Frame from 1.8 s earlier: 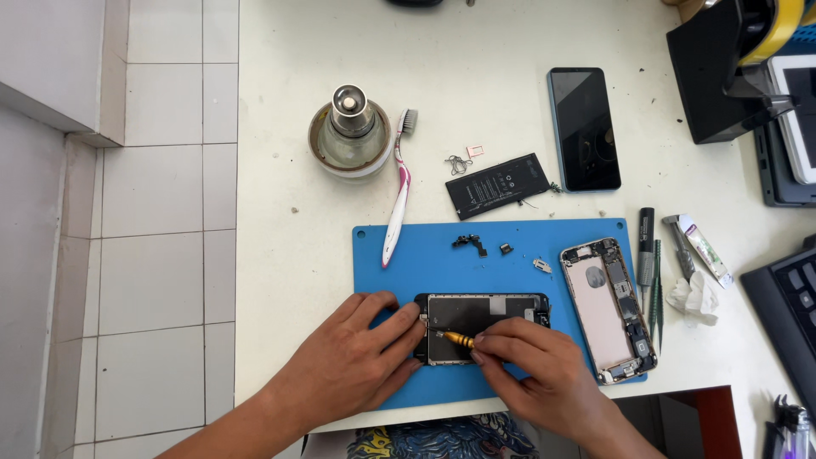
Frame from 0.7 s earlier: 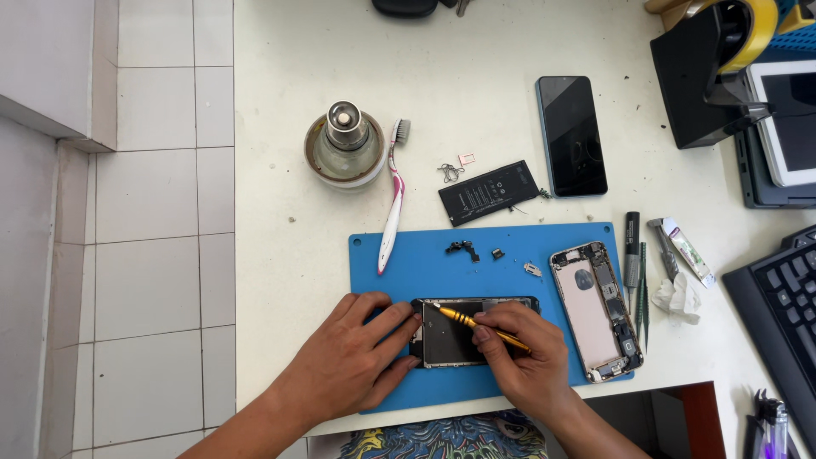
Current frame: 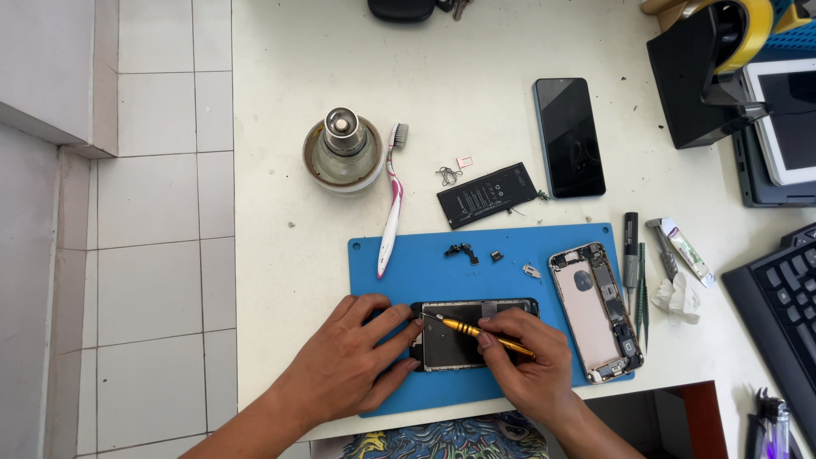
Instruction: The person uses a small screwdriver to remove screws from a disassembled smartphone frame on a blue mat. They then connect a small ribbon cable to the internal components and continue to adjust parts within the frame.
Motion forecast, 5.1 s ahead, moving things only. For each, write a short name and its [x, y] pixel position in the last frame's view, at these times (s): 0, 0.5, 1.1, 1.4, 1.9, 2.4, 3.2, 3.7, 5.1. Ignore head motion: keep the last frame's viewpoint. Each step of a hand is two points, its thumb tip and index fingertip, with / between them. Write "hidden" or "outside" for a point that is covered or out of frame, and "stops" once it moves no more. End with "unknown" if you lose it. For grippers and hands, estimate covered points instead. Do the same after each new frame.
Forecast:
gold precision screwdriver: [477, 333] [474, 342] [437, 331] hidden hidden hidden [466, 321] [450, 326] [598, 287]
left hand: [416, 361]/[419, 323] [416, 359]/[418, 322] [414, 357]/[420, 322] [409, 355]/[407, 337] [415, 356]/[414, 330] stops
right hand: [481, 337]/[481, 325] [478, 348]/[473, 330] [452, 348]/[471, 350] [449, 337]/[449, 355] [459, 330]/[459, 343] [461, 332]/[451, 346] [469, 331]/[462, 319] [454, 334]/[450, 325] [602, 291]/[599, 283]

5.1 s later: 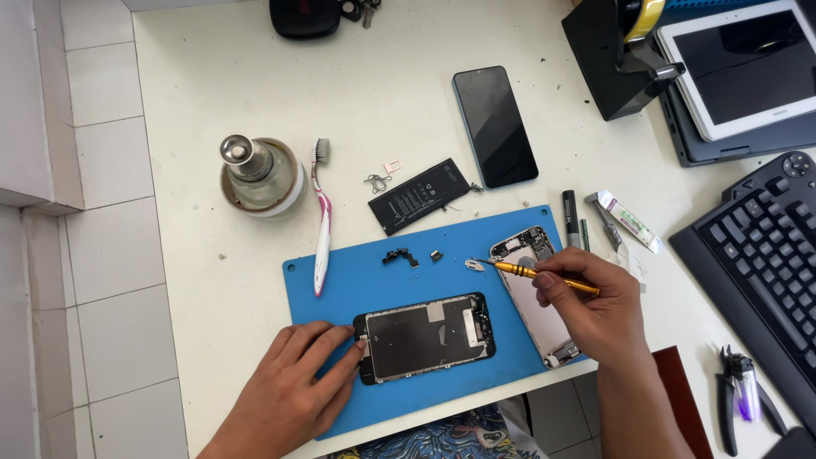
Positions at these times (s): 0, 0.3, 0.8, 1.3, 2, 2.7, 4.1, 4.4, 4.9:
gold precision screwdriver: [535, 274] [527, 272] [523, 278] [520, 284] [472, 292] [467, 286] [467, 292] stops
left hand: [353, 372]/[360, 346] [386, 340]/[384, 318] [398, 287]/[405, 279] [385, 284]/[409, 274] [393, 259]/[399, 282] [397, 263]/[407, 279] [396, 266]/[405, 283] [387, 263]/[410, 280] [389, 270]/[418, 266]
right hand: [539, 278]/[536, 269] [534, 276]/[529, 266] [525, 290]/[525, 272] [526, 294]/[525, 278] [486, 304]/[480, 293] [477, 297]/[472, 288] stops

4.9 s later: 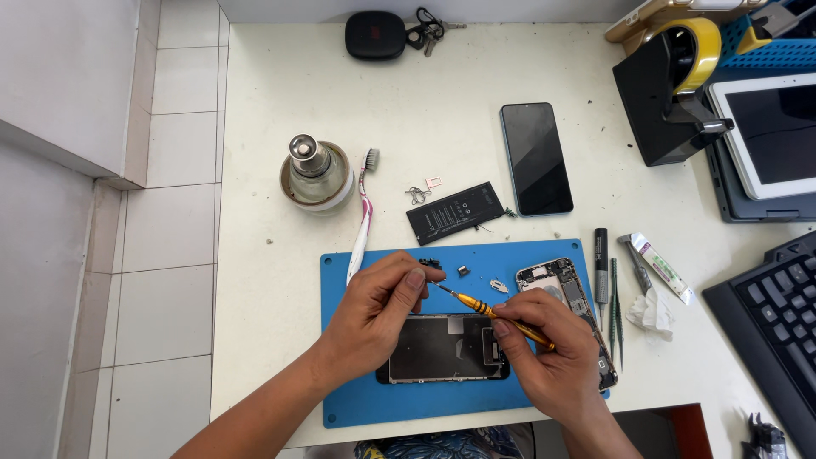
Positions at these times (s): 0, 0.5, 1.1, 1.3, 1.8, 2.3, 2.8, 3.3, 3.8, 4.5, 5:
gold precision screwdriver: [493, 315] [493, 311] [461, 302] [467, 300] [439, 330] [425, 338] [421, 340] [419, 342] [372, 343] [374, 346] hidden
left hand: [421, 275]/[447, 277] [443, 309]/[452, 293] [424, 288]/[428, 292] [421, 320]/[432, 293] [369, 360]/[376, 352] [376, 354]/[371, 355] [379, 355]/[371, 355] [381, 355]/[369, 356] [381, 358]/[370, 355] [383, 368]/[372, 355] [382, 368]/[367, 360]
right hand: [499, 323]/[496, 312] [500, 318]/[499, 311] [478, 321]/[484, 310] [490, 313]/[493, 301] [448, 335]/[457, 305] [434, 345]/[441, 314] [431, 345]/[436, 316] [428, 347]/[427, 321] [389, 357]/[375, 346] [374, 360]/[408, 358] [389, 355]/[400, 354]

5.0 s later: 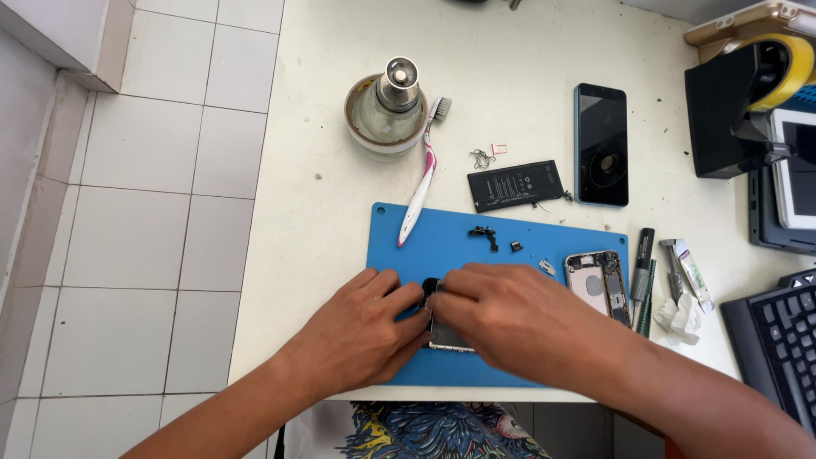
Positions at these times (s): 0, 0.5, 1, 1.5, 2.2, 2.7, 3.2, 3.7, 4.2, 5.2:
gold precision screwdriver: hidden hidden hidden [438, 298] hidden hidden [539, 289] [560, 295] [610, 311] [626, 309]
left hand: [432, 330]/[414, 320] [431, 332]/[409, 325] [432, 335]/[416, 323] [431, 335]/[418, 320] [431, 338]/[422, 320] [431, 338]/[425, 319] [435, 336]/[434, 306] [413, 317]/[428, 298] [404, 324]/[429, 297] [485, 361]/[505, 296]
right hand: [446, 319]/[461, 319] [461, 316]/[433, 314] [447, 313]/[424, 305] [445, 310]/[425, 274] [435, 320]/[408, 279] [449, 309]/[419, 278] [533, 299]/[530, 255] [567, 303]/[567, 275] [618, 317]/[621, 295] [636, 319]/[644, 303]

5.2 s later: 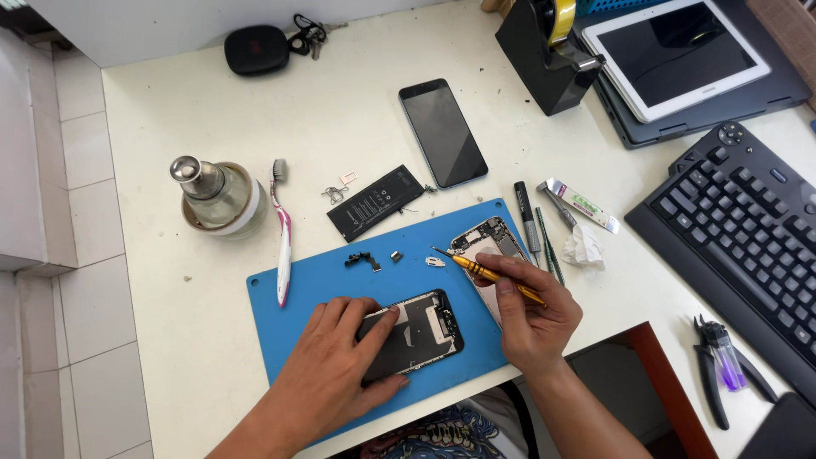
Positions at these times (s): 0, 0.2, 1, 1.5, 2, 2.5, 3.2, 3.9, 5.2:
gold precision screwdriver: [490, 275] [494, 279] [414, 299] [415, 296] [421, 296] [447, 300] [432, 299] stops
small black ribbon cable: [363, 259] [363, 259] [363, 259] [363, 259] [376, 259] [412, 290] [413, 303] stops
left hand: [406, 379]/[395, 311] [403, 388]/[386, 316] [379, 389]/[364, 336] [348, 269]/[347, 255] [365, 266]/[359, 261] [400, 297]/[399, 288] [405, 311]/[409, 288] [402, 305]/[408, 284] [401, 298]/[422, 296]
right hand: [503, 280]/[500, 263] [508, 286]/[505, 267] [435, 321]/[419, 307] [428, 313]/[425, 299] [424, 320]/[421, 293] [426, 301]/[422, 283] [426, 310]/[420, 285] [433, 308]/[429, 295] [429, 311]/[424, 283]

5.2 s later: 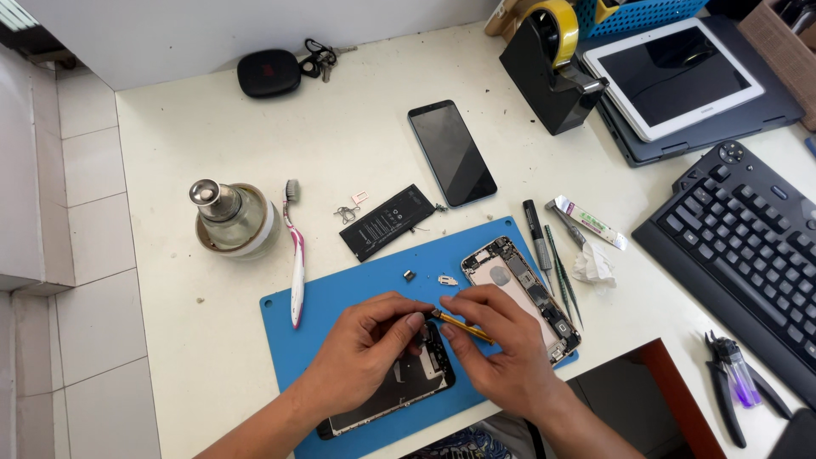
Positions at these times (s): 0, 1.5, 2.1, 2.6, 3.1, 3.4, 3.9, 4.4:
gold precision screwdriver: [456, 324] [443, 312] stops
phone display assembly with metal backplate: [385, 385] [385, 385] [382, 369] [359, 381] [371, 350] [369, 355] stops
small black ribbon cable: [432, 315] [455, 342] [449, 346] [427, 306] [393, 276] [388, 279] stops
left hand: [419, 316]/[439, 314] [427, 345]/[428, 325] [431, 399]/[418, 318] [405, 328]/[392, 319] [374, 283]/[377, 289] [372, 288]/[388, 286] [375, 290]/[391, 288] [378, 291]/[394, 289]
right hand: [448, 329]/[442, 301] [466, 353]/[464, 346] [458, 356]/[453, 344] [444, 319]/[438, 310] [414, 282]/[411, 276] [410, 285]/[405, 280] stops

